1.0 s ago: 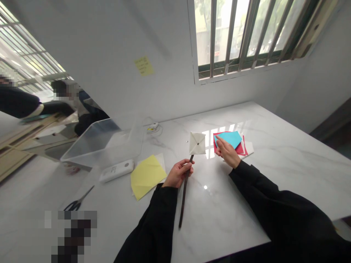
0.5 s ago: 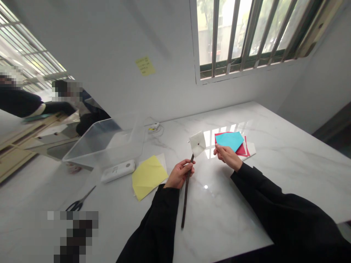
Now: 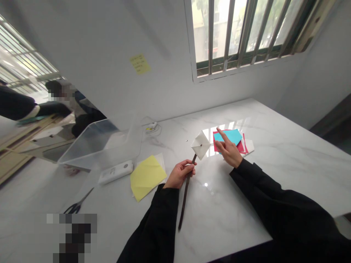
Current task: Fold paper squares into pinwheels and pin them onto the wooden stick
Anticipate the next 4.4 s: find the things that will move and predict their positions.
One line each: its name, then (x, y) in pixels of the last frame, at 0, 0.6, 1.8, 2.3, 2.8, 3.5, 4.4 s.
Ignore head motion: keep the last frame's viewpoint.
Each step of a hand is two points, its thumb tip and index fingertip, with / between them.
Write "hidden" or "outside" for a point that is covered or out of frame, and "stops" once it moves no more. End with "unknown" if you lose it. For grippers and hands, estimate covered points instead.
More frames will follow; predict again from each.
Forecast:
brown wooden stick: (185, 191) (186, 190) (185, 192) (198, 178) (208, 186) (209, 197) (211, 224)
cream-white folded paper: (201, 145) (200, 145) (203, 145) (173, 137) (184, 145) (178, 154) (193, 160)
small dark pushpin: (201, 145) (201, 145) (203, 146) (174, 138) (185, 144) (179, 154) (194, 160)
left hand: (196, 165)/(196, 165) (195, 164)/(195, 164) (196, 165)/(195, 165) (186, 158)/(186, 155) (180, 157)/(180, 154) (178, 155)/(177, 150) (194, 157)/(195, 157)
right hand: (216, 141)/(214, 135) (215, 141)/(219, 153) (213, 147)/(221, 160) (202, 165)/(203, 172) (203, 185)/(205, 192) (201, 192)/(200, 193) (198, 161)/(197, 159)

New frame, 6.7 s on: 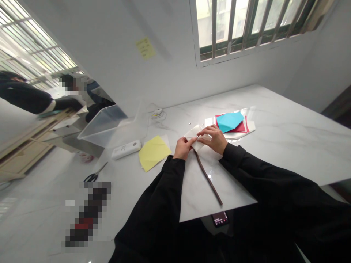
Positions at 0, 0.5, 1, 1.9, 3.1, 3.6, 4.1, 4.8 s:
cream-white folded paper: (195, 137) (194, 138) (182, 134) (188, 135) (194, 133) (194, 131) (196, 131) (199, 130)
left hand: (199, 137)/(197, 136) (195, 138)/(191, 135) (182, 136)/(175, 130) (190, 135)/(178, 127) (189, 136)/(183, 125) (192, 136)/(182, 125) (194, 136)/(184, 126) (197, 135)/(196, 133)
right hand: (197, 139)/(197, 136) (201, 133)/(202, 134) (204, 134)/(203, 136) (200, 131)/(199, 126) (196, 140)/(204, 119) (202, 134)/(204, 117) (207, 126)/(208, 122) (209, 125)/(206, 119)

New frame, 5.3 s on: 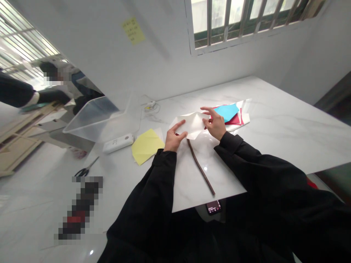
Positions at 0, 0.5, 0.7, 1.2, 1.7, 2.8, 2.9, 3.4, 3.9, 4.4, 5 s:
cream-white folded paper: (191, 125) (190, 126) (190, 127) (191, 126) (190, 121) (147, 141) (148, 141) (146, 145) stops
blue creased paper: (227, 113) (227, 113) (227, 113) (227, 113) (227, 113) (227, 113) (227, 113) (227, 113) (227, 113) (223, 114) (203, 110)
left hand: (188, 133)/(185, 121) (187, 132)/(185, 121) (190, 134)/(185, 120) (188, 131)/(185, 121) (182, 127)/(177, 118) (160, 153)/(157, 142) (159, 153)/(156, 142) (164, 134)/(159, 126) (175, 129)/(177, 133) (178, 128)/(179, 132) (187, 127)/(183, 120)
right hand: (203, 120)/(201, 109) (203, 122)/(198, 121) (204, 122)/(196, 119) (202, 119)/(199, 116) (203, 116)/(201, 113) (196, 129)/(193, 125) (196, 130)/(192, 127) (196, 132)/(193, 132) (197, 128)/(194, 128) (215, 123)/(219, 111) (210, 113)/(207, 109)

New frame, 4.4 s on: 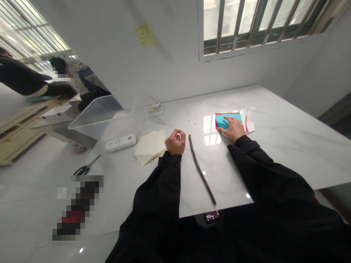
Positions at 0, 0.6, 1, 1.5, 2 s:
blue creased paper: (228, 121) (210, 117) (193, 129) (198, 130) (186, 126)
left hand: (182, 132)/(183, 136) (192, 132)/(188, 125) (193, 130)/(191, 128) (196, 131)/(193, 131) unknown
right hand: (219, 129)/(224, 117) (216, 120)/(213, 115) (199, 131)/(202, 121) (200, 133)/(208, 121) (197, 135)/(200, 136)

